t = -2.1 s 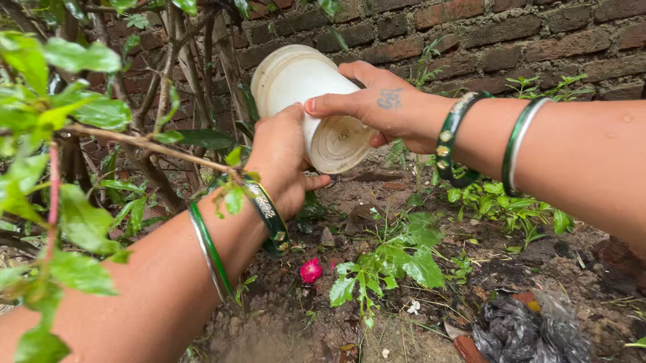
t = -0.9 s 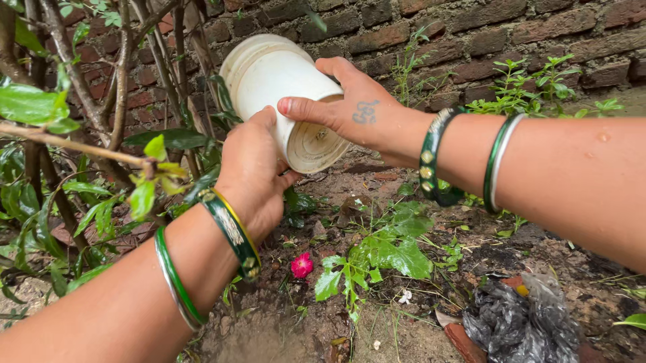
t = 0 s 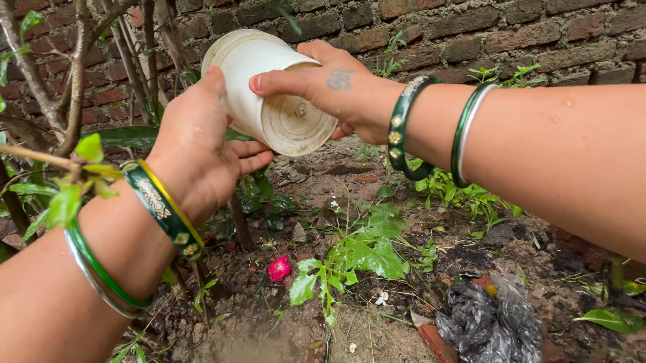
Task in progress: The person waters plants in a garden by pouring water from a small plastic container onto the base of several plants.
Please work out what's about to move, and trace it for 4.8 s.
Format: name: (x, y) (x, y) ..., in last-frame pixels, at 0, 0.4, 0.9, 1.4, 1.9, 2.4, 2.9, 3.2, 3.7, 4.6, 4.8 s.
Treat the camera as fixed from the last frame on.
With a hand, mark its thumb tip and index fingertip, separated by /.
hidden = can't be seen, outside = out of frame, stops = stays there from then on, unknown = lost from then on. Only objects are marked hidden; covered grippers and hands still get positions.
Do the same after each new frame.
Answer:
white plastic bucket with ribbed rim: (268, 89) (269, 74) (306, 74) (366, 82) (401, 87) (383, 70) (409, 111) (403, 67) (370, 92) (379, 128) (370, 154)
left hand: (218, 64)/(239, 87) (241, 86)/(231, 70) (279, 115)/(261, 67) (347, 116)/(328, 88) (387, 95)/(374, 84) (396, 148)/(341, 95) (400, 135)/(368, 96) (396, 128)/(349, 67) (388, 170)/(327, 114) (387, 188)/(336, 133) (386, 221)/(330, 167)
right hand: (257, 87)/(279, 67) (275, 102)/(318, 45) (322, 94)/(364, 67) (378, 100)/(397, 93) (402, 55)/(397, 87) (390, 84)/(415, 63) (421, 80)/(400, 107) (411, 56)/(417, 76) (372, 119)/(403, 98) (391, 124)/(390, 136) (379, 171)/(404, 159)

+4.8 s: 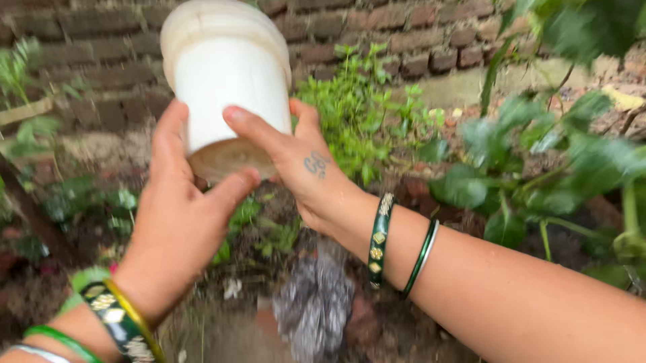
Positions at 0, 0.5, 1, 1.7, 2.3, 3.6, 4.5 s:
white plastic bucket with ribbed rim: (229, 89) (218, 195) (218, 238) (37, 68) hidden hidden hidden
left hand: (248, 175)/(176, 102) (262, 297)/(153, 212) (246, 356)/(159, 291) unknown
right hand: (232, 112)/(282, 100) (216, 228)/(276, 175) (233, 315)/(294, 235) unknown

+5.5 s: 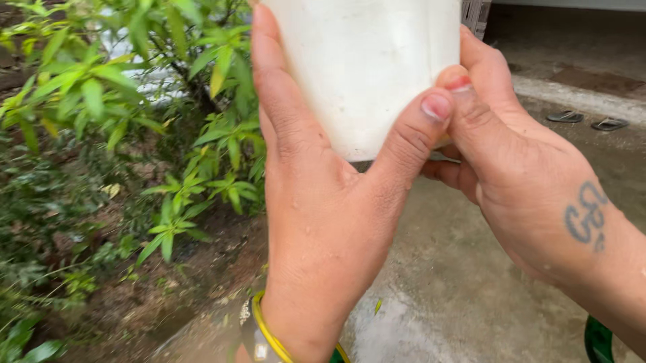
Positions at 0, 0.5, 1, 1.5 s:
white plastic bucket with ribbed rim: (363, 42) (475, 29) (519, 2) (517, 12)
left hand: (425, 135)/(265, 45) (563, 93)/(386, 27) (604, 77)/outside (607, 79)/(422, 16)
right hand: (466, 82)/(436, 27) (562, 56)/(504, 31) (604, 45)/(532, 24) (580, 49)/(567, 17)

